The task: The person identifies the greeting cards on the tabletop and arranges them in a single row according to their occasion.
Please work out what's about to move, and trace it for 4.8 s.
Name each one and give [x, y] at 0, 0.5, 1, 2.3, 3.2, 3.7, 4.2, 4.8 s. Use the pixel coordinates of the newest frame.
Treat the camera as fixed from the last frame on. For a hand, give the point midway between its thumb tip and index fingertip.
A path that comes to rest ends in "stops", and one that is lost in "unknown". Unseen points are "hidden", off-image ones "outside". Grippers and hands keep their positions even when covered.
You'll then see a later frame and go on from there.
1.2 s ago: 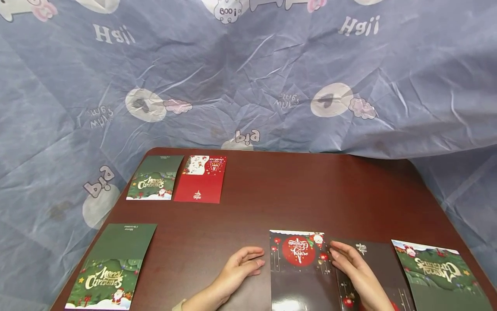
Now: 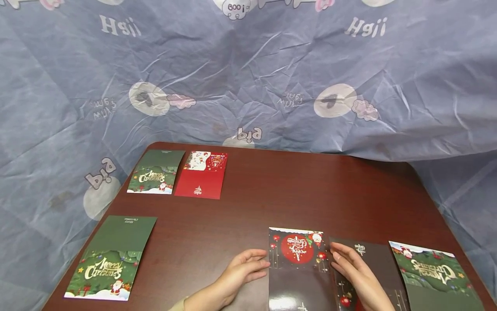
dark brown Christmas card with red circle: [301, 270] [301, 270] [299, 270] [293, 258] [280, 233] [276, 221] [274, 215] [269, 203]
left hand: [271, 258] [270, 257] [270, 255] [273, 253] [257, 228] [254, 217] [251, 210] [247, 200]
right hand: [339, 249] [339, 248] [340, 247] [332, 245] [315, 236] [309, 223] [307, 217] [300, 204]

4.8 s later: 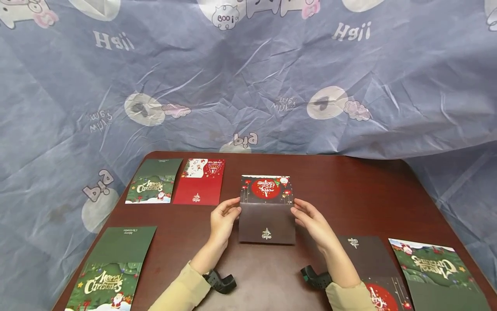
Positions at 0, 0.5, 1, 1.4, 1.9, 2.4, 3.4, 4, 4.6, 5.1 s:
dark brown Christmas card with red circle: [266, 206] [261, 201] [258, 197] [257, 194] [255, 189] [252, 186] [246, 182] stops
left hand: [245, 204] [241, 199] [239, 196] [237, 192] [234, 190] [232, 186] [228, 182] stops
right hand: [298, 205] [292, 201] [288, 198] [286, 195] [284, 193] [280, 190] [274, 187] stops

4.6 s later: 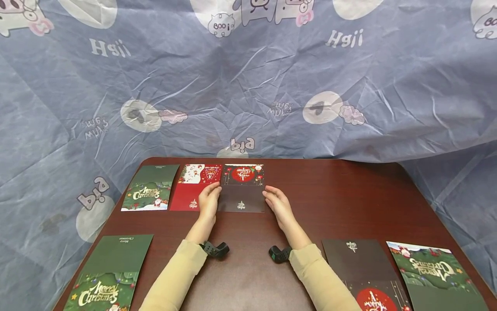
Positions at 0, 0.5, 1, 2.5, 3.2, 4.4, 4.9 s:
left hand: [225, 185] [224, 187] [223, 192] [190, 215] [170, 224] [123, 241] [110, 247]
right hand: [271, 190] [270, 192] [268, 195] [245, 211] [235, 218] [207, 243] [197, 252]

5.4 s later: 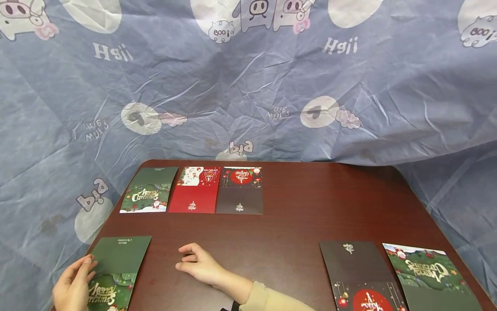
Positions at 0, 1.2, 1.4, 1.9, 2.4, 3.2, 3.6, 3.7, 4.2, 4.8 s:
green Merry Christmas card: [108, 275] [117, 272] [122, 270] [136, 270] [145, 262] [170, 243] [184, 234] [187, 232] [206, 220] [225, 212]
left hand: [95, 255] [86, 265] [91, 265] [113, 261] [122, 254] [146, 240] [159, 235] [163, 234] [181, 226] [204, 216]
right hand: [183, 260] [165, 268] [164, 269] [165, 268] [176, 256] [203, 236] [215, 226] [218, 223] [236, 210] [255, 202]

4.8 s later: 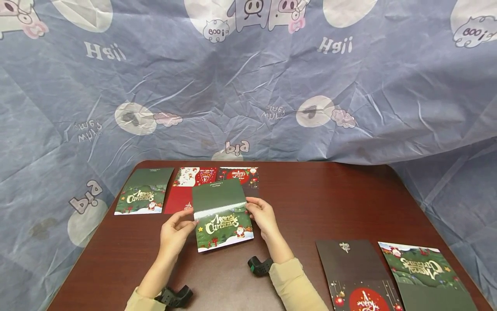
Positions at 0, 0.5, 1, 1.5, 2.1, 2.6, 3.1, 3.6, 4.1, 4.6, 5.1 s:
green Merry Christmas card: [221, 213] [236, 202] [249, 195] [256, 194] [269, 191] [275, 188] [280, 189] stops
left hand: [200, 217] [215, 209] [230, 201] [238, 197] [252, 194] [259, 192] [265, 191] [268, 189] [268, 190] [266, 191] [265, 193]
right hand: [251, 202] [266, 196] [280, 191] [288, 190] [302, 188] [308, 186] [313, 188] [313, 189] [312, 188] [315, 189] [318, 188]

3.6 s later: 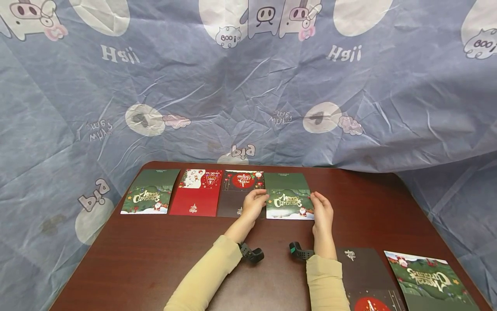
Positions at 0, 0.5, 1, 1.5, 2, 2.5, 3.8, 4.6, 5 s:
left hand: [273, 193] [274, 194] [272, 195] [270, 197] [276, 204] [287, 217] [312, 248] [323, 265] [328, 272]
right hand: [319, 194] [318, 194] [321, 195] [324, 194] [329, 193] [335, 201] [360, 234] [392, 258] [397, 261]

